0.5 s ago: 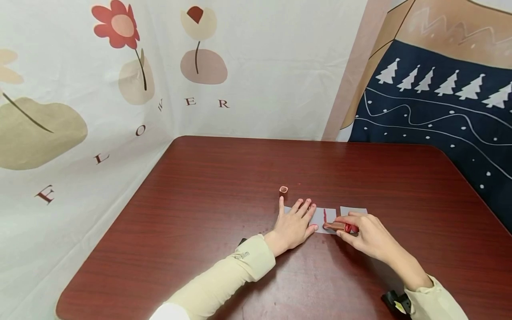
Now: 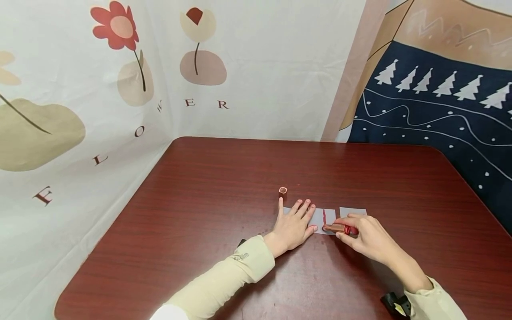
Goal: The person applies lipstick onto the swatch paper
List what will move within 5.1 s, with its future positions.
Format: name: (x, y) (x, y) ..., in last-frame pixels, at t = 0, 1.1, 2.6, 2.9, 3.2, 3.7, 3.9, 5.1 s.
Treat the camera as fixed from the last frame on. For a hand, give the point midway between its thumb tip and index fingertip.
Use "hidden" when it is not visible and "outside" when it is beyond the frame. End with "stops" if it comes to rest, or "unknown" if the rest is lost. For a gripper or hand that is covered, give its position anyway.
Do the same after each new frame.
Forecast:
gold and red lipstick: (340, 228) (339, 229) (340, 229) (340, 229) (339, 230) (340, 230) (340, 231) (359, 217)
right hand: (329, 230) (329, 230) (330, 231) (330, 231) (329, 230) (331, 231) (330, 232) (351, 218)

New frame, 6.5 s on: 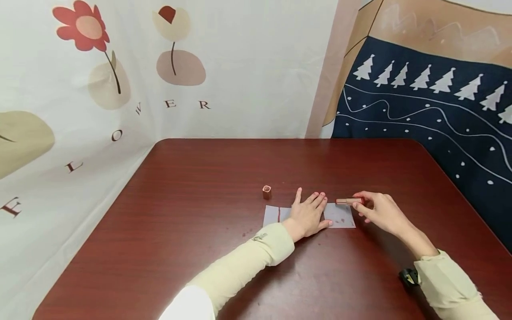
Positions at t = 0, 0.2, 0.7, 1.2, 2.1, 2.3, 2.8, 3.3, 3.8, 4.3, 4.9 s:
gold and red lipstick: (351, 201) (352, 201) (349, 201) (349, 202) (350, 206) (349, 207) (349, 208) (349, 209) stops
right hand: (347, 204) (346, 203) (342, 202) (343, 203) (344, 206) (344, 207) (344, 209) (344, 211) stops

